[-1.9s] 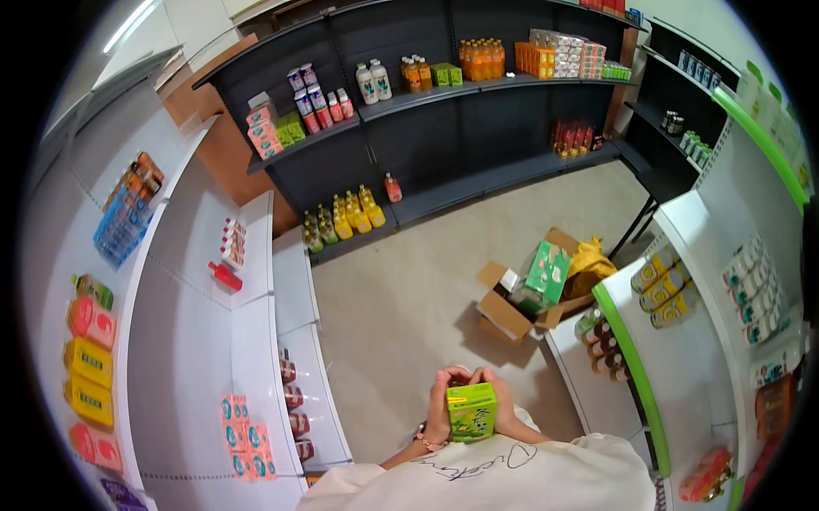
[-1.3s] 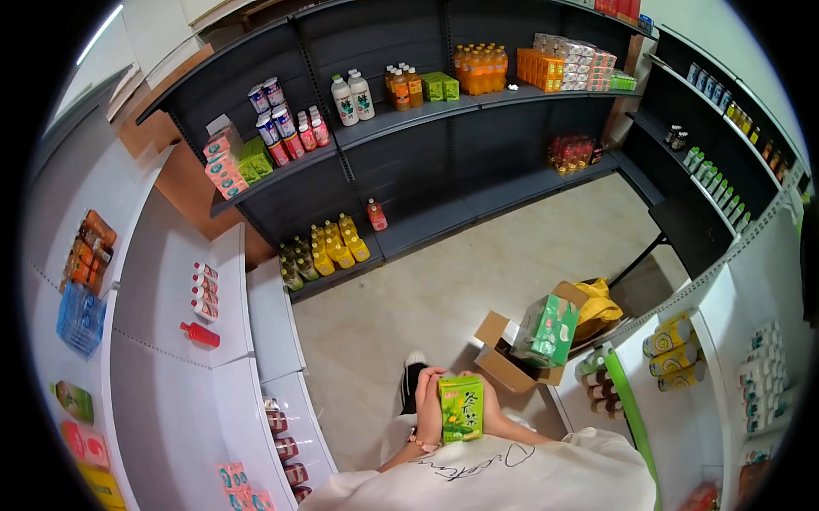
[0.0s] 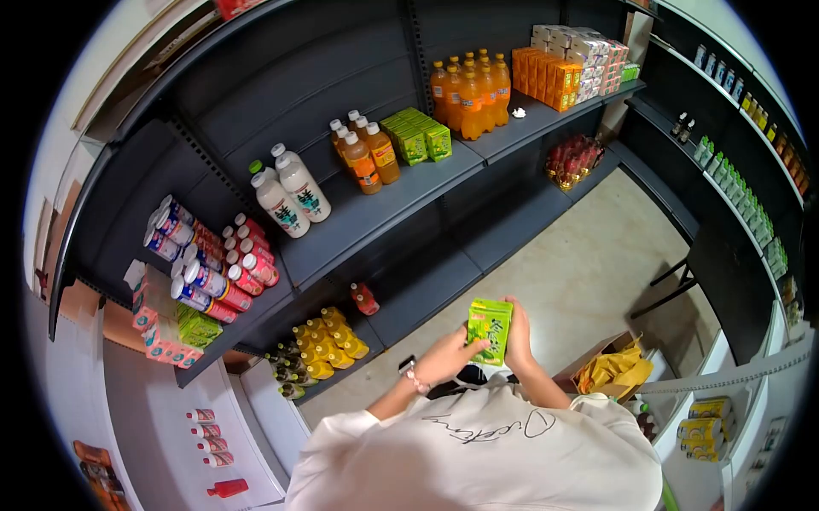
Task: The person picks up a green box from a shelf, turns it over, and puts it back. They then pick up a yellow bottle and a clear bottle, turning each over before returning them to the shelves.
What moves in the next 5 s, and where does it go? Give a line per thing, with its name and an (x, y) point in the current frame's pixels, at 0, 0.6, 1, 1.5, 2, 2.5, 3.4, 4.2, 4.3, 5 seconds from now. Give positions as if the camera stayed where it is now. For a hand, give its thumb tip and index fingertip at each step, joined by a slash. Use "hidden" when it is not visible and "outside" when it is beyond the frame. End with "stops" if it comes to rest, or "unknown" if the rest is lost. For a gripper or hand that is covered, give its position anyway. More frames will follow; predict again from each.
green drink carton: (488, 332) (438, 198) (422, 166) (421, 153) (428, 153) (436, 162) stops
juice bottle with yellow label: (383, 155) (383, 155) (383, 155) (383, 155) (383, 155) (400, 160) (440, 276) (397, 273) (398, 262) (399, 177)
left hand: (486, 343)/(482, 324) (438, 200)/(430, 193) (421, 160)/(410, 159) (423, 152)/(405, 143) (427, 150)/(410, 144) (408, 118)/(397, 118) (439, 246)/(410, 248) (399, 267)/(377, 262) (399, 255)/(380, 248) (381, 161)/(358, 159)
right hand: (513, 297)/(497, 305) (452, 203)/(454, 187) (424, 162)/(431, 153) (434, 148)/(452, 133) (448, 152)/(454, 137) (467, 151)/(462, 138) (453, 272)/(425, 263) (395, 261)/(380, 250) (398, 249)/(382, 238) (400, 171)/(397, 147)

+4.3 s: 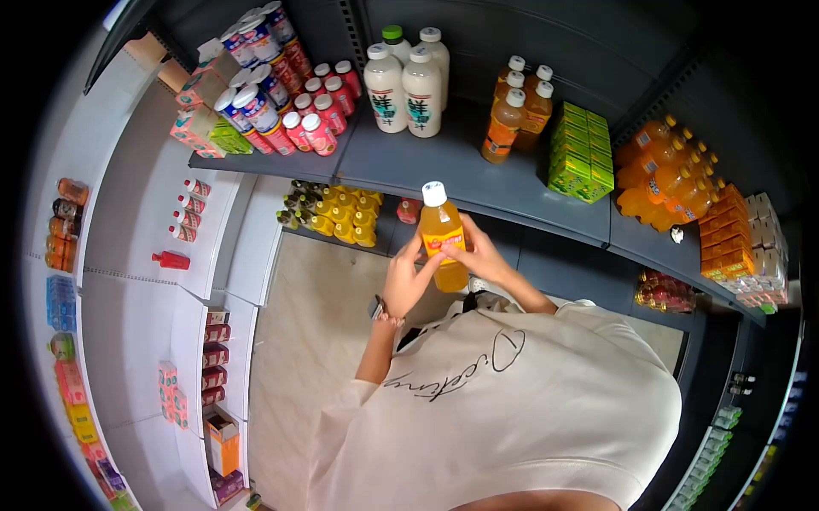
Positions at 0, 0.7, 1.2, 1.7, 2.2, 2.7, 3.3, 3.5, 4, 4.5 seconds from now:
juice bottle with yellow label: (443, 239) (538, 151) (542, 134) (540, 156) (537, 160) hidden hidden hidden hidden hidden
juice bottle with orange label: (503, 126) (506, 116) (486, 159) (416, 310) (343, 353) (288, 368) (178, 314) (148, 302) (67, 283) (61, 287)
left hand: (439, 251)/(430, 225) (527, 130)/(506, 105) (517, 160)/(489, 136) (429, 319)/(397, 306) (340, 366)/(310, 357) (274, 372)/(263, 370) (162, 326)/(142, 332) (140, 331)/(127, 332) (84, 316)/(69, 320) (70, 298)/(69, 299)
right hand: (444, 246)/(443, 215) (534, 158)/(556, 132) (538, 139)/(561, 117) (534, 160)/(539, 148) (529, 158)/(557, 143) (272, 359)/(254, 342) (166, 333)/(155, 318) (129, 327)/(122, 317) (72, 312)/(63, 295) (66, 300)/(62, 285)

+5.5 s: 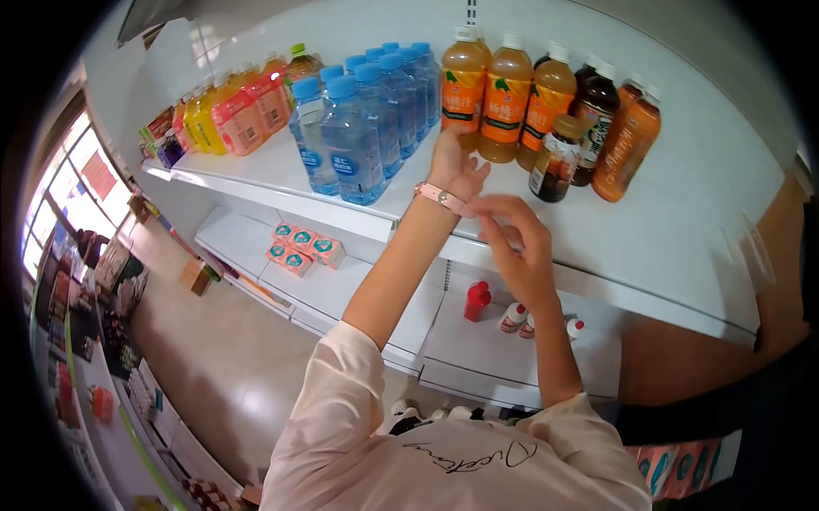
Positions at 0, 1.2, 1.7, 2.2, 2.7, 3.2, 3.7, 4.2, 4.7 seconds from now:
left hand: (463, 119)/(472, 118) (245, 495)/(252, 484) (201, 465)/(207, 456) (140, 407)/(145, 401) (128, 400)/(131, 394) (95, 376)/(98, 372) (87, 347)/(90, 343) (85, 326)/(88, 323) (73, 348)/(75, 346)
right hand: (485, 217)/(473, 203) outside (213, 501)/(217, 491) (144, 432)/(148, 432) (133, 420)/(137, 420) (101, 393)/(103, 392) (92, 361)/(94, 363) (89, 337)/(90, 340) (81, 357)/(81, 359)

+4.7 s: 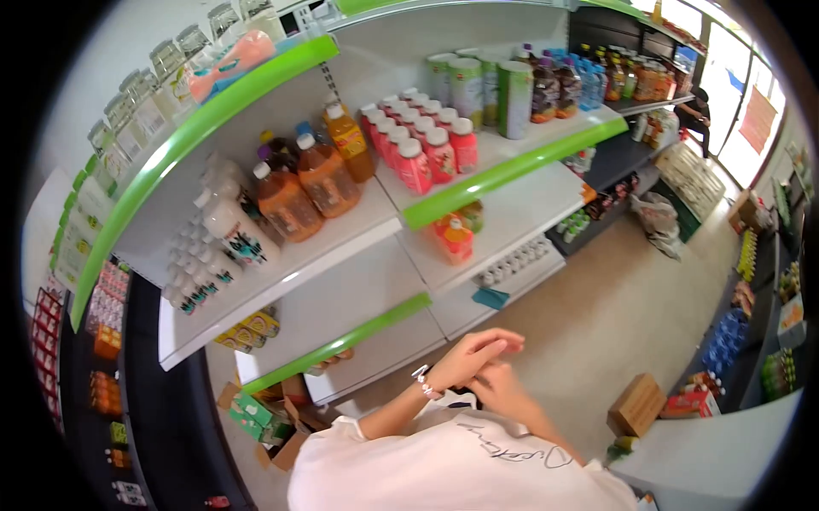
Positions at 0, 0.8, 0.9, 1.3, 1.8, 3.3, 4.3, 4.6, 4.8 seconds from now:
juice bottle with yellow label: (349, 144) (359, 151) (360, 152) (365, 156) (404, 243) outside outside outside outside
left hand: (503, 341)/(517, 338) (375, 100)/(355, 81) (371, 97)/(349, 80) (388, 128)/(371, 110) (427, 234)/(419, 232) outside outside outside outside
right hand: (463, 382)/(463, 367) (415, 160)/(398, 155) (411, 136)/(398, 130) (419, 145)/(408, 137) (430, 261)/(409, 214) outside outside outside outside

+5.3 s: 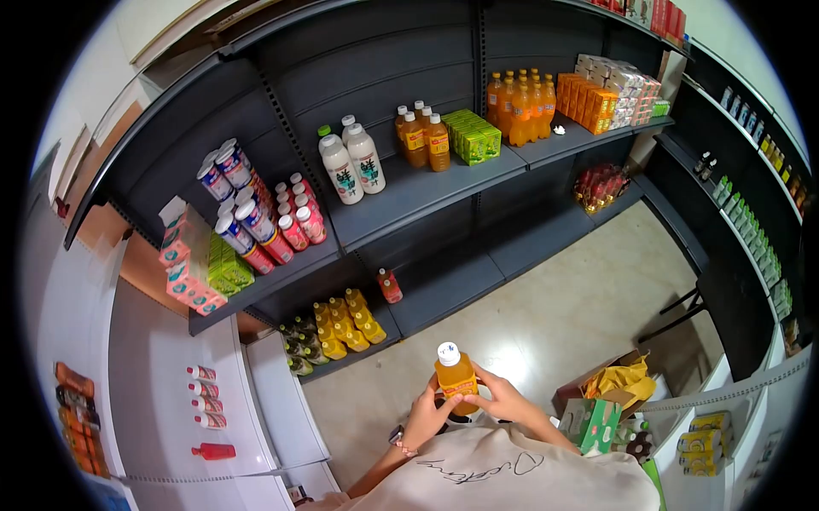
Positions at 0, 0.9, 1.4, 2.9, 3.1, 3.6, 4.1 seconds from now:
juice bottle with yellow label: (457, 379) (423, 157) (423, 142) (448, 155) (448, 155) hidden hidden
left hand: (459, 391)/(442, 363) (422, 167)/(412, 151) (426, 153)/(413, 143) (443, 293)/(430, 296) (436, 327)/(423, 331) (420, 410)/(404, 422) outside
right hand: (463, 393)/(467, 356) (425, 167)/(429, 150) (436, 145)/(447, 126) (431, 292)/(430, 301) (425, 330)/(420, 338) (409, 421)/(409, 427) outside

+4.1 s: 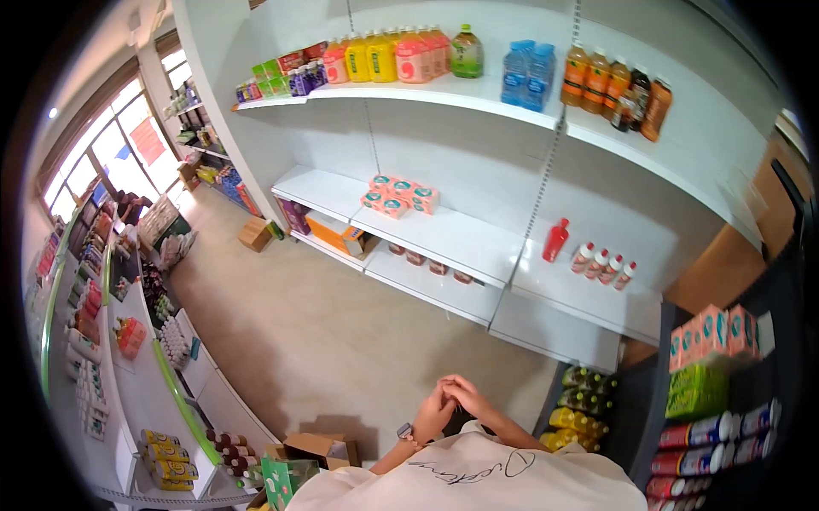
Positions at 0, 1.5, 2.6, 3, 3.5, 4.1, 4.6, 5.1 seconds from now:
large green tea bottle with green cap: (466, 54) (466, 54) (475, 55) (475, 82) (348, 179) (265, 270) (207, 248) (183, 246)
left hand: (453, 396)/(453, 384) (405, 120)/(411, 118) (482, 49)/(480, 27) (457, 79)/(456, 52) (326, 169)/(296, 143) (257, 251)/(206, 260) (193, 231)/(168, 237) (165, 230)/(155, 243)
right hand: (446, 384)/(438, 379) (371, 120)/(372, 119) (466, 73)/(490, 57) (448, 92)/(472, 72) (351, 157)/(326, 153) (236, 236)/(221, 232) (193, 231)/(182, 217) (165, 230)/(165, 224)

